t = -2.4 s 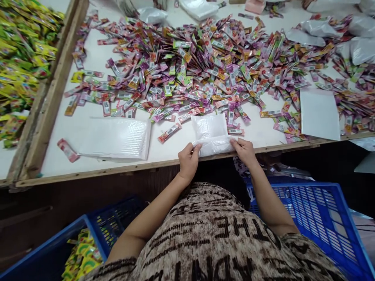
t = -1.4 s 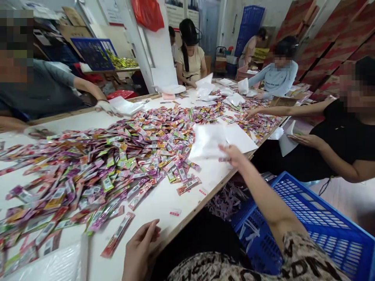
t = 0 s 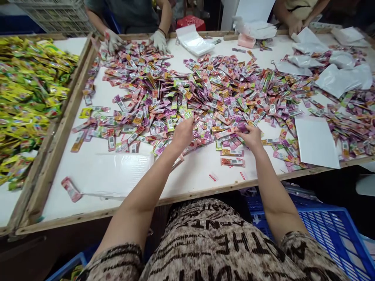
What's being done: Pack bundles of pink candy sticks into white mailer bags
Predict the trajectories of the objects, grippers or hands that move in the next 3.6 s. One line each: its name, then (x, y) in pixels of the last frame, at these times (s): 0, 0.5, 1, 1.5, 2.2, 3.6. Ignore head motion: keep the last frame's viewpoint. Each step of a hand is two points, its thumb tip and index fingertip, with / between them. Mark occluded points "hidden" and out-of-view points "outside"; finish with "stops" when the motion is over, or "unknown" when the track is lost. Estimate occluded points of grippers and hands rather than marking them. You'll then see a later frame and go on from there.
bundle of pink candy sticks: hidden (184, 134) (197, 159) (207, 160) (192, 173) (157, 180)
left hand: (193, 127)/(195, 127) (189, 136)/(185, 136) (206, 159)/(202, 166) (218, 163)/(218, 161) (203, 178)/(199, 173) (169, 173)/(169, 175)
right hand: (233, 131)/(235, 130) (207, 129)/(207, 127) (245, 141)/(249, 142) (243, 157)/(244, 155) (189, 177)/(189, 160) (194, 137)/(193, 133)

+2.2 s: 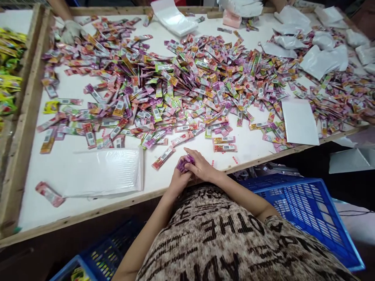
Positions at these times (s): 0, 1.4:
bundle of pink candy sticks: (185, 163) (149, 173)
left hand: (196, 167)/(193, 163) (161, 165)/(161, 168)
right hand: (182, 167)/(181, 151) (184, 127)/(183, 123)

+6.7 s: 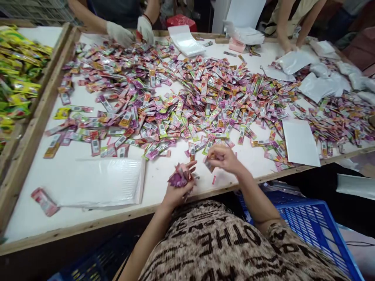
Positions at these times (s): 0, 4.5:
bundle of pink candy sticks: (180, 176) (179, 190)
left hand: (195, 180)/(194, 167) (194, 192)/(186, 177)
right hand: (209, 160)/(211, 158) (181, 225)/(182, 167)

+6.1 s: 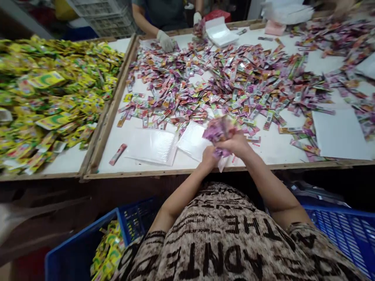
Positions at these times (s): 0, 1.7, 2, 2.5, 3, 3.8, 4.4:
bundle of pink candy sticks: (219, 131) hidden (221, 142) (224, 146) (226, 150) (222, 160) (227, 165)
white bubble mailer bag: (198, 143) (213, 117) (216, 120) (214, 123) (219, 117) (208, 135) (214, 144)
left hand: (218, 151)/(217, 151) (218, 139)/(219, 142) (213, 133)/(214, 132) (215, 137)/(218, 138) (219, 143)/(220, 145) (225, 152)/(227, 149) (229, 162)/(231, 156)

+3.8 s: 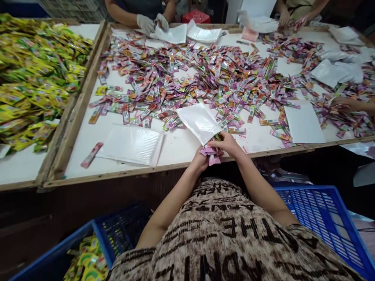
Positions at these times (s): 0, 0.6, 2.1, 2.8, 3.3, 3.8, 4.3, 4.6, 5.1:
white bubble mailer bag: (200, 123) (207, 133) (209, 138) (208, 140) (209, 134) (212, 129) stops
left hand: (215, 143)/(216, 141) (220, 151)/(221, 147) (219, 166)/(218, 156) (208, 175)/(208, 172) (215, 142)/(220, 135) (215, 130)/(217, 124) (215, 130)/(220, 120) (206, 152)/(217, 144) (208, 153)/(211, 153)
right hand: (208, 144)/(211, 139) (215, 150)/(216, 143) unknown

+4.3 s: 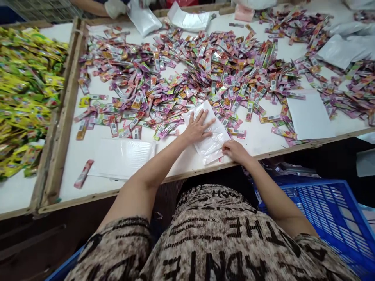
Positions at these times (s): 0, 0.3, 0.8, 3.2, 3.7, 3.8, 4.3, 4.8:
single pink candy stick: (84, 173) (84, 173) (84, 173) (84, 173) (84, 173) (61, 184) (81, 179) (131, 115)
left hand: (210, 133)/(214, 122) (201, 159)/(213, 150) (203, 161)/(207, 160) (152, 90)/(147, 95) unknown
right hand: (224, 151)/(223, 152) (230, 154)/(230, 157) (240, 152)/(236, 155) unknown

